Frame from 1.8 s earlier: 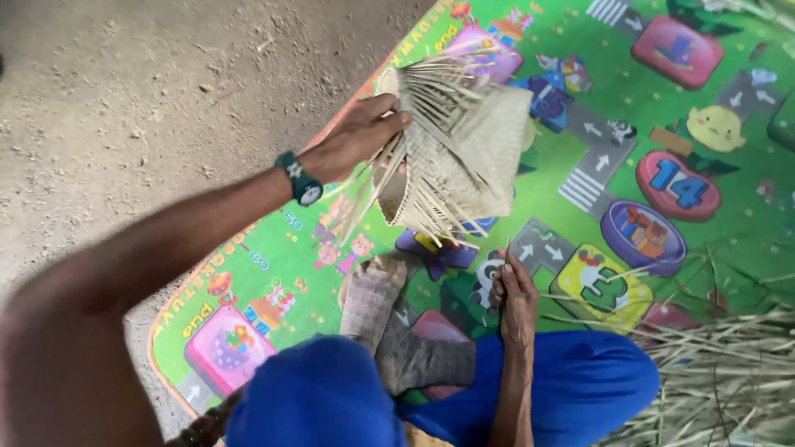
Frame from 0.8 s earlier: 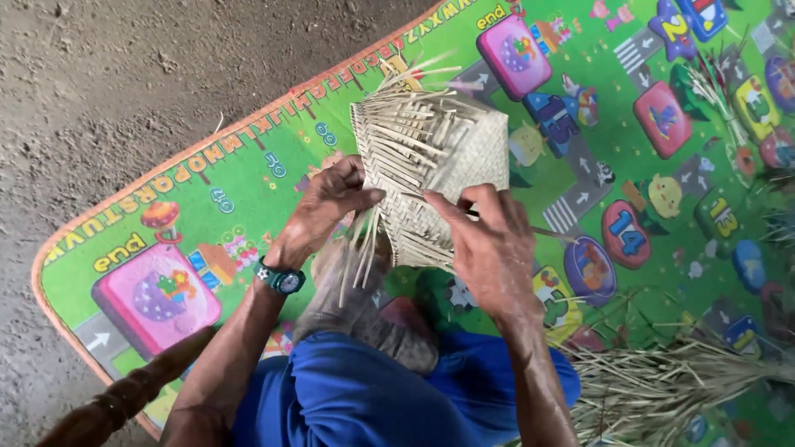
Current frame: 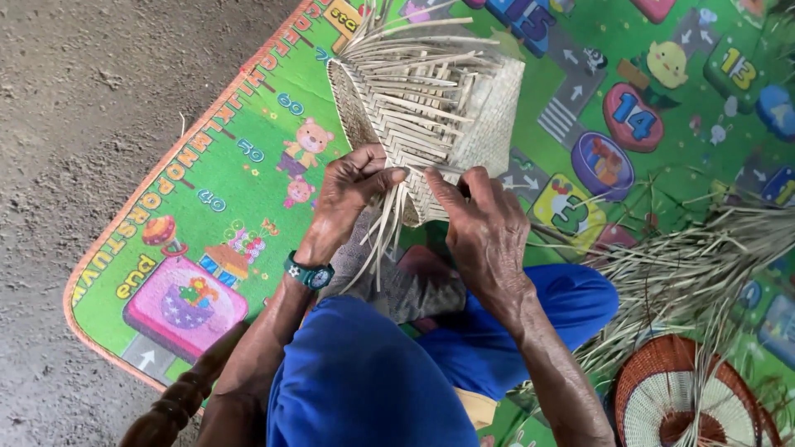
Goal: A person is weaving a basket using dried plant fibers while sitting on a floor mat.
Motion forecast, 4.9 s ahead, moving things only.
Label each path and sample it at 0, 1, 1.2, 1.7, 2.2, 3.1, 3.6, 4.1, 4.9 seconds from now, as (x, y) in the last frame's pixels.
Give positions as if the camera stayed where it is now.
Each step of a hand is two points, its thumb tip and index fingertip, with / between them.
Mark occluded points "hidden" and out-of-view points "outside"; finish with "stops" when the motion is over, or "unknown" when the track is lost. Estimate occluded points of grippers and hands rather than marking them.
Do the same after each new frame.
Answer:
thin brown weaving stick: (487, 189) (488, 203) (488, 205) (491, 200) (491, 199) (478, 197) (475, 195) (474, 194) (476, 188)
left hand: (399, 174)/(392, 170) (387, 186)/(389, 165) (402, 190)/(400, 174) (407, 178)/(413, 178) (380, 178)/(379, 183) (368, 178)/(367, 180) (370, 181)/(370, 181) (374, 181)/(370, 181) (375, 187)/(374, 187)
right hand: (463, 187)/(433, 171) (452, 196)/(436, 185) (452, 194)/(437, 184) (456, 190)/(441, 182) (447, 188)/(438, 182) (420, 189)/(438, 190) (414, 185)/(437, 190) (410, 187)/(434, 190) (408, 183)/(443, 186)

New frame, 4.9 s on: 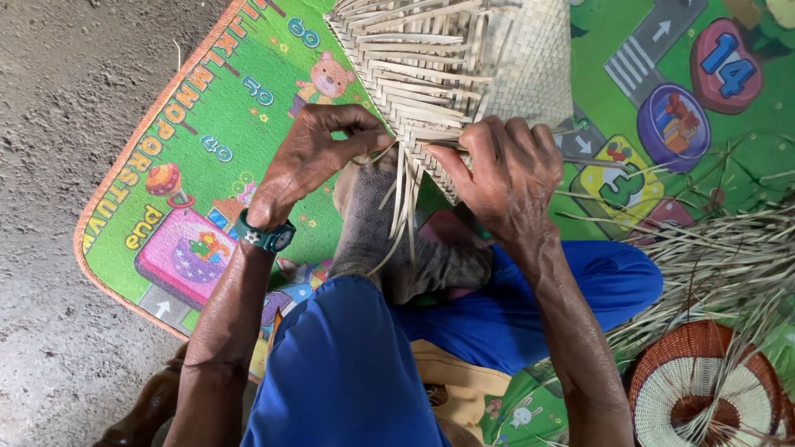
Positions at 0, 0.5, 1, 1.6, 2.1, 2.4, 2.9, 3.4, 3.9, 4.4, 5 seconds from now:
thin brown weaving stick: (512, 153) (514, 150) (527, 151) (490, 105) (487, 105) (488, 100) (518, 111) (560, 161) (565, 168) (551, 161) (530, 147)
left hand: (387, 145)/(385, 144) (388, 143)/(383, 141) (399, 140)/(397, 139) (406, 149)/(404, 149) (390, 143)/(394, 148) (393, 144)/(389, 141) (399, 132)/(394, 132) (409, 137)/(400, 135) (416, 141)/(404, 140) (423, 142)/(407, 142) (413, 144)/(403, 148)
right hand: (427, 142)/(471, 148) (425, 141)/(468, 147) (428, 140)/(492, 140) (441, 129)/(485, 127) (442, 125)/(480, 121) (445, 120)/(482, 118) (525, 118)/(519, 102) (501, 147)/(465, 127) (479, 142)/(466, 128) (486, 135)/(468, 130) (495, 152)/(471, 139)

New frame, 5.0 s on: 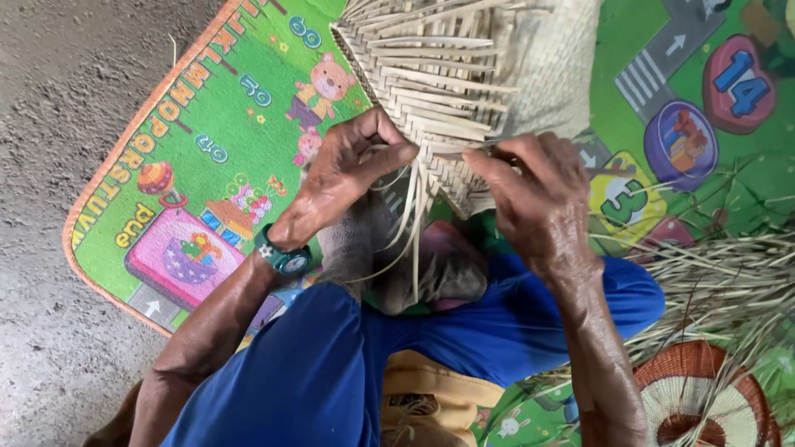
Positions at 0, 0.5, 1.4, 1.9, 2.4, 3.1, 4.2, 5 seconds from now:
partly woven straw basket: (466, 77) (467, 85) (463, 81) (465, 80) (462, 80) (462, 85) (460, 95) (478, 103)
thin brown weaving stick: (528, 164) (522, 173) (514, 172) (515, 169) (518, 167) (519, 165) (495, 132) (492, 191)
left hand: (411, 155)/(401, 158) (410, 149)/(396, 147) (370, 148)/(375, 154) (375, 151)/(364, 153) (385, 144)/(375, 147) (387, 148)/(376, 147) (400, 131)/(409, 111) (463, 167)/(452, 179)
right hand: (493, 167)/(470, 153) (480, 179)/(466, 168) (452, 158)/(481, 176) (444, 150)/(485, 171) (441, 144)/(485, 160) (434, 145)/(488, 162) (463, 131)/(505, 135) (483, 179)/(487, 176)

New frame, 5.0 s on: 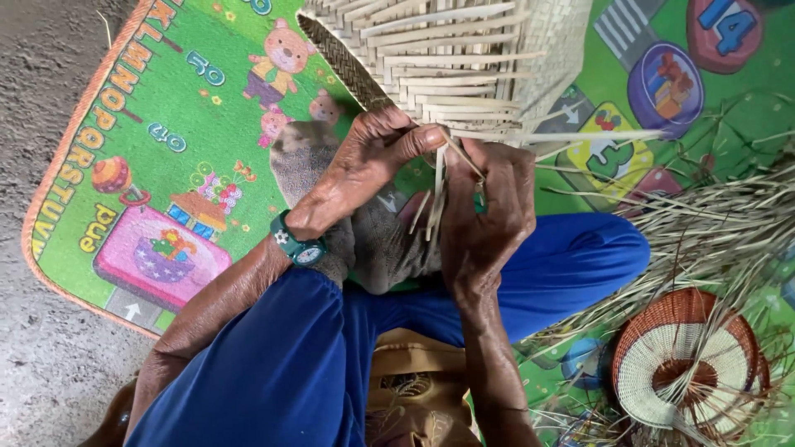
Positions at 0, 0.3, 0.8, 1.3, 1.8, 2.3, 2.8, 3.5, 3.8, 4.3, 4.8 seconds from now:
partly woven straw basket: (447, 60) (451, 61) (443, 62) (439, 52) (437, 53) (441, 48) (441, 42) (448, 35) (445, 34) (441, 22) (502, 12)
thin brown weaving stick: (467, 161) (474, 148) (618, 120) (602, 142) (582, 168) (590, 161) (583, 149) (598, 161) (588, 157) (530, 124) (558, 108)
left hand: (438, 135)/(427, 150) (452, 140)/(438, 154) (413, 117)/(415, 151) (381, 94)/(385, 124) (385, 101)/(393, 120) (404, 138)/(401, 122) (402, 126)/(412, 110) (403, 117)/(410, 111) (403, 119)/(410, 110) (398, 114)/(412, 89) (449, 91)/(430, 96)
right hand: (456, 149)/(460, 144) (471, 145)/(469, 151) (604, 144)/(590, 139) (656, 158)/(636, 143) (512, 147)/(469, 137) (506, 135)/(467, 116) (511, 148)/(464, 115) (514, 142)/(472, 113) (516, 134)/(472, 112) (475, 131)/(453, 108) (494, 113)/(475, 109)

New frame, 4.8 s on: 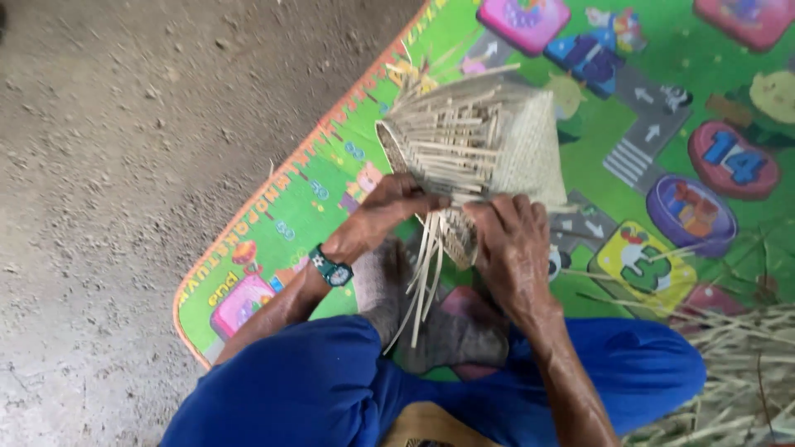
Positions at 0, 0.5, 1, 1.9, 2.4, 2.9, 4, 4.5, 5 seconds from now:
partly woven straw basket: (472, 159) (472, 158) (480, 151) (476, 147) (474, 146) (468, 146) (436, 151) (424, 161) (417, 166)
left hand: (447, 203)/(438, 207) (442, 197)/(430, 207) (446, 175)/(439, 193) (427, 185)/(427, 157) (425, 179)/(433, 171) (430, 180)/(433, 177) (358, 180)/(370, 190) (375, 196)/(378, 202) (376, 202)/(381, 203)
right hand: (478, 214)/(465, 212) (481, 211)/(480, 213) (485, 197)/(489, 197) (476, 177)/(477, 174) (469, 181)/(470, 178) (464, 180)/(467, 177) (433, 182)/(435, 169) (385, 198)/(378, 191) (379, 197)/(381, 196)

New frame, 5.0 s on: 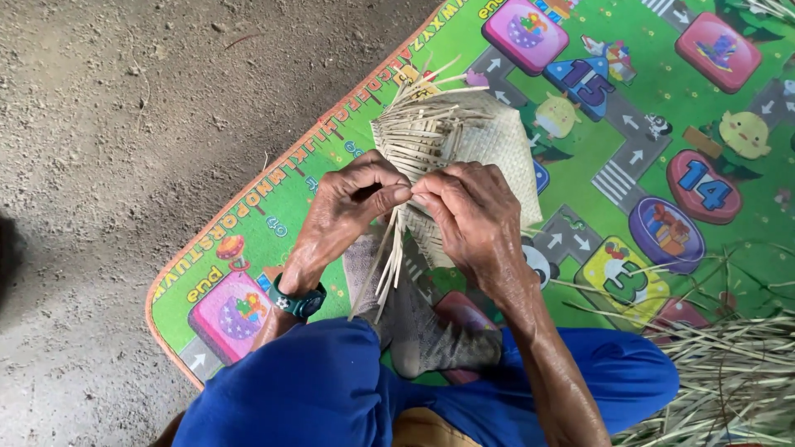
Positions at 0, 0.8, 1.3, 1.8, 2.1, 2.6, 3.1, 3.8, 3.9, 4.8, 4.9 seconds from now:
partly woven straw basket: (455, 161) (451, 165) (459, 178) (464, 180) (463, 176) (466, 175) (468, 175) (465, 177) stops
left hand: (406, 194)/(410, 195) (414, 203)/(419, 198) (391, 213)/(396, 217) (386, 208)/(388, 209) (390, 213)/(391, 215) (407, 219)/(403, 221) stops
right hand: (415, 187)/(416, 186) (431, 197)/(428, 205) (452, 231)/(451, 232) (452, 232)/(457, 230) (458, 225)/(466, 228) (439, 223)/(488, 224) (457, 219)/(458, 211) (463, 224)/(455, 217) (467, 225)/(456, 216) stops

